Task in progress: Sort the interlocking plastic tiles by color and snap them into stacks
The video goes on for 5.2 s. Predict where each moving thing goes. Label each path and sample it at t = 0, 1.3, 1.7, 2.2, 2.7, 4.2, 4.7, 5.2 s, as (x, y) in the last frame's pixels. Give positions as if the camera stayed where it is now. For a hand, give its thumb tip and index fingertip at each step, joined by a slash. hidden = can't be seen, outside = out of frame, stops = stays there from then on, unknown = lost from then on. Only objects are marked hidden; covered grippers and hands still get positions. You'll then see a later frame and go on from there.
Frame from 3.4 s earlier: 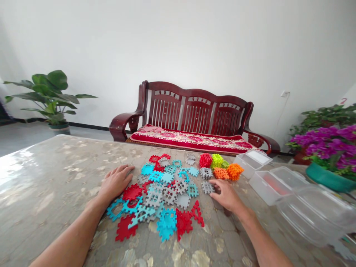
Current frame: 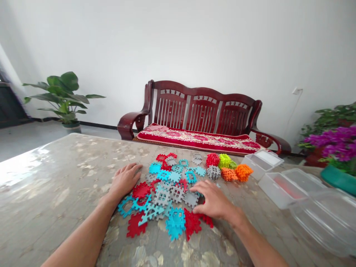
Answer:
solid gray square tile: (191, 199) (202, 184) (215, 178) (217, 190) (217, 187) hidden hidden hidden
gray cutout tile: hidden (191, 191) (191, 191) (191, 191) (191, 191) (202, 186) (218, 186) (218, 187)
right hand: (193, 209)/(189, 192) (200, 190)/(201, 175) (213, 186)/(210, 170) (220, 197)/(210, 185) (217, 191)/(211, 182) (201, 192)/(201, 180) (223, 189)/(216, 176) (223, 195)/(217, 181)

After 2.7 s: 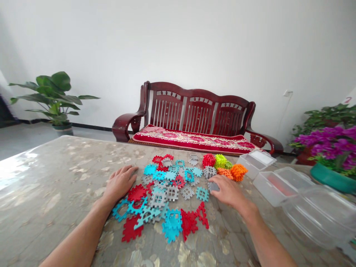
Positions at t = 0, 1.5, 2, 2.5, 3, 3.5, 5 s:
gray cutout tile: (187, 192) (199, 187) (214, 186) (214, 187) (212, 187) hidden (210, 188)
right hand: (213, 191)/(207, 182) (198, 193)/(198, 180) (219, 189)/(213, 176) (219, 195)/(213, 181) (218, 194)/(210, 181) (205, 197)/(198, 195) (161, 206)/(160, 192)

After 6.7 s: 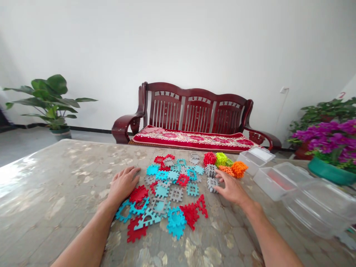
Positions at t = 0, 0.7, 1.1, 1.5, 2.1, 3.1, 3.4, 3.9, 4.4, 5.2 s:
gray grid tile: hidden hidden hidden (170, 184) (184, 175) (212, 181) stops
right hand: (216, 186)/(213, 171) (177, 188)/(171, 186) (172, 185)/(169, 186) (171, 183)/(168, 183) (193, 178)/(189, 173) (215, 185)/(213, 170) (216, 188)/(212, 172) (216, 190)/(212, 173) (217, 191)/(214, 173) (218, 191)/(215, 177)

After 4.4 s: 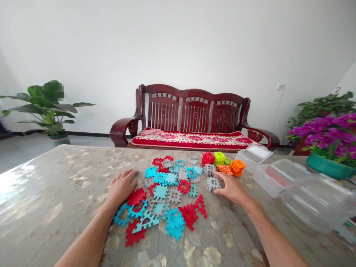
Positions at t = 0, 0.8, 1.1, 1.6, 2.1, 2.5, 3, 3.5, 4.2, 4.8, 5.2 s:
gray arch cutout tile: (159, 208) (159, 208) (159, 208) (157, 208) (196, 182) (211, 181) stops
gray four-hole tile: (174, 196) (174, 196) (174, 196) (174, 196) (174, 196) (174, 196) (174, 196) (174, 196) (175, 193) (183, 187) (209, 168)
right hand: (216, 191)/(213, 173) (217, 191)/(214, 176) (190, 199)/(183, 190) (163, 215)/(157, 203) (203, 190)/(196, 172) (221, 186)/(214, 169) (220, 172)/(214, 159) (203, 181)/(195, 176) (180, 200)/(172, 187) (186, 194)/(181, 172) (215, 169)/(211, 152)

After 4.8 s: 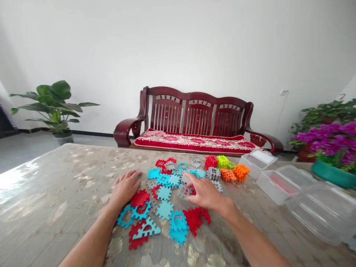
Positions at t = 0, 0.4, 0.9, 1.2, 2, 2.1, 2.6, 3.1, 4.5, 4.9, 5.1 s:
gray four-hole tile: (187, 190) (213, 171) (213, 171) (212, 172) (212, 172) (212, 172) (212, 172) hidden hidden hidden hidden
gray openwork tile: hidden hidden hidden hidden hidden hidden hidden (188, 177) (215, 182) (215, 172) (214, 172)
solid red square tile: (140, 198) (140, 198) (140, 198) (140, 198) (140, 198) (140, 198) (147, 189) (168, 205) stops
right hand: (190, 198)/(184, 175) (219, 173)/(215, 155) (215, 173)/(208, 164) (189, 192)/(181, 190) (153, 212)/(146, 193) (152, 211)/(145, 191) (163, 197)/(152, 178) (193, 180)/(183, 162) (221, 185)/(223, 171) (219, 171)/(224, 160) (218, 171)/(220, 162)

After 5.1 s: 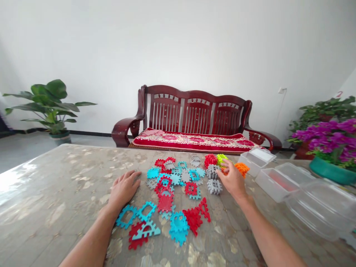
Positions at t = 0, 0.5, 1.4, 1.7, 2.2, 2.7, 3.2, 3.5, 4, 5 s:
blue frame tiles: (136, 214) (136, 214) (136, 214) (146, 211) (137, 213) (153, 196) (164, 184) (170, 185) stops
bright blue square tiles: (179, 227) (179, 227) (179, 227) (178, 221) (179, 220) (186, 182) (181, 185) stops
red toothed tile: (137, 236) (137, 236) (137, 236) (137, 236) (137, 236) (137, 236) (137, 236) (148, 210) (150, 204) (177, 175)
left hand: (137, 179)/(140, 173) (138, 180)/(141, 173) (147, 182)/(149, 173) (147, 242)/(156, 195) (152, 218)/(156, 211) (154, 198)/(156, 197) (165, 196)/(165, 176) (148, 218)/(149, 198) (152, 205)/(146, 208) (180, 186)/(182, 178)
right hand: (217, 170)/(220, 160) (187, 228)/(186, 192) (185, 213)/(184, 195) (174, 239)/(176, 202) (178, 228)/(174, 214) (184, 186)/(185, 178) (189, 196)/(189, 184) (188, 198)/(187, 186) (190, 194)/(187, 186) (202, 186)/(195, 179)

